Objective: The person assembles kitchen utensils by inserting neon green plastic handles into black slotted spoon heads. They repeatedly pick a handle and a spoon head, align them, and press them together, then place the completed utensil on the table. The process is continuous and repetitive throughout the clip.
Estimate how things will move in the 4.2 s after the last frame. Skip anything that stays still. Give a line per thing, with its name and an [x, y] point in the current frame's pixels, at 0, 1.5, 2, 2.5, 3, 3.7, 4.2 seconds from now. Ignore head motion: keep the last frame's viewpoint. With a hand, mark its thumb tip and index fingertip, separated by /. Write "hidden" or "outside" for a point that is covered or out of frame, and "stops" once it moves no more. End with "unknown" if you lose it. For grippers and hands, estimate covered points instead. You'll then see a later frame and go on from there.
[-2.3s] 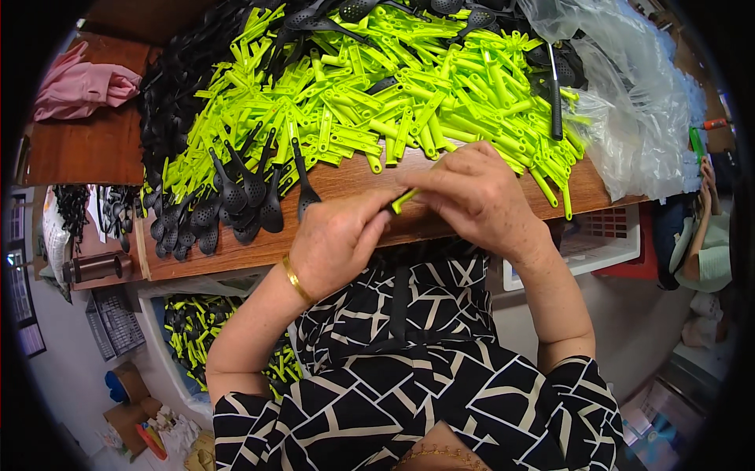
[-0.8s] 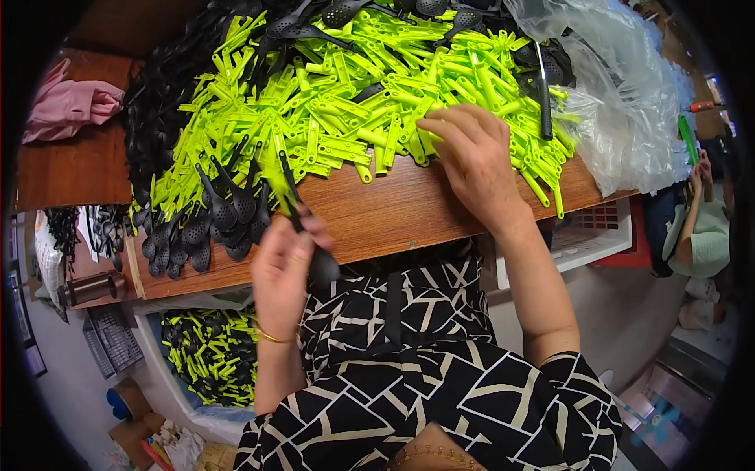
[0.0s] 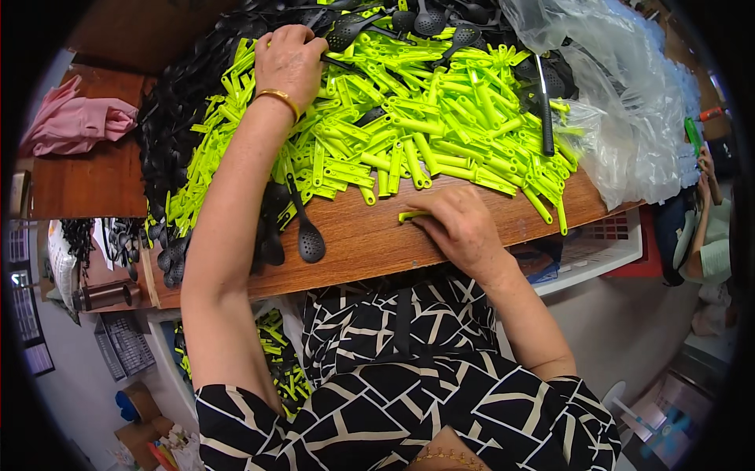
black slotted spoon head: [324, 59] [376, 247] [382, 291] [384, 290] [376, 281] [368, 288] [364, 286]
neon green handle half: [413, 214] [418, 227] [374, 251] [378, 262] [400, 250] [402, 270] [395, 274]
left hand: [315, 58]/[321, 46] [375, 250]/[377, 234] [380, 291]/[386, 282] [384, 287]/[387, 279] [381, 281]/[381, 258] [378, 289]/[372, 273] [374, 288]/[368, 267]
right hand: [422, 219]/[418, 207] [430, 232]/[414, 215] [396, 275]/[377, 270] [377, 285]/[359, 245] [417, 178]/[398, 171] [417, 273]/[406, 262] [404, 278]/[399, 264]

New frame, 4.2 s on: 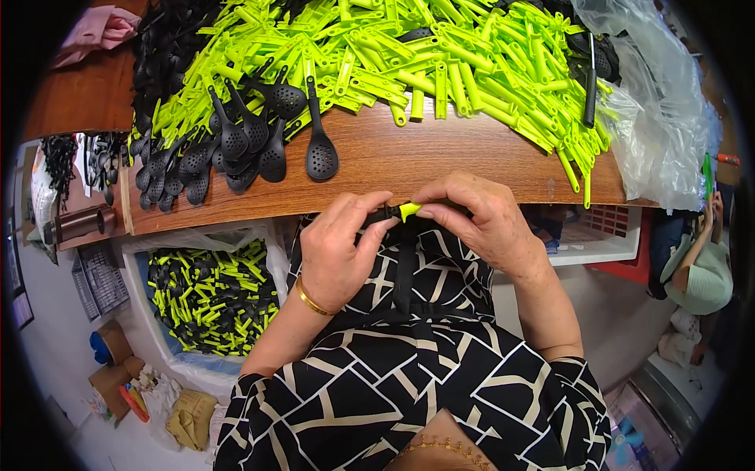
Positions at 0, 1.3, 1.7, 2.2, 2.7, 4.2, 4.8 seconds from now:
black slotted spoon head: [375, 218] [382, 233] [379, 241] [368, 241] [367, 222] [395, 207] [379, 235]
neon green handle half: [413, 210] [385, 200] [387, 198] [379, 198] [384, 163] [414, 147] [396, 193]
neon green handle cover: hidden hidden hidden hidden [465, 87] [433, 159] [402, 192]
left hand: [385, 223]/[384, 197] [378, 224]/[388, 222] [383, 228]/[387, 221] [375, 237]/[381, 218] [375, 201]/[382, 190] [408, 195]/[407, 170] [387, 222]/[388, 208]
right hand: [426, 214]/[422, 198] [400, 218]/[379, 207] [377, 225]/[359, 167] [473, 139]/[471, 116] [469, 101]/[469, 91] [430, 167]/[426, 135] [403, 195]/[403, 163]

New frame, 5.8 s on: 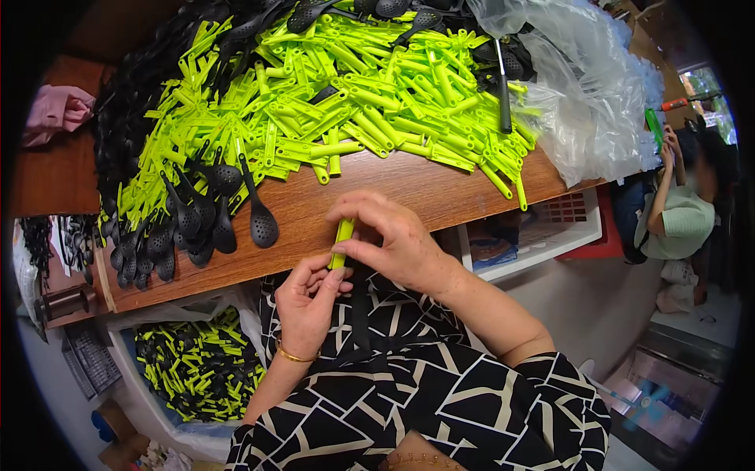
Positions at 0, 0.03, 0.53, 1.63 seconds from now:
neon green handle half: [340, 243] [340, 242] [344, 232] [327, 234]
neon green handle cover: [343, 243] [343, 242] [353, 232] [327, 233]
metal tool with black grip: [504, 85] [504, 85] [504, 85] [540, 84]
right hand: [342, 248]/[333, 220] [342, 248]/[333, 220] [349, 234]/[340, 204] [547, 110]/[548, 92]

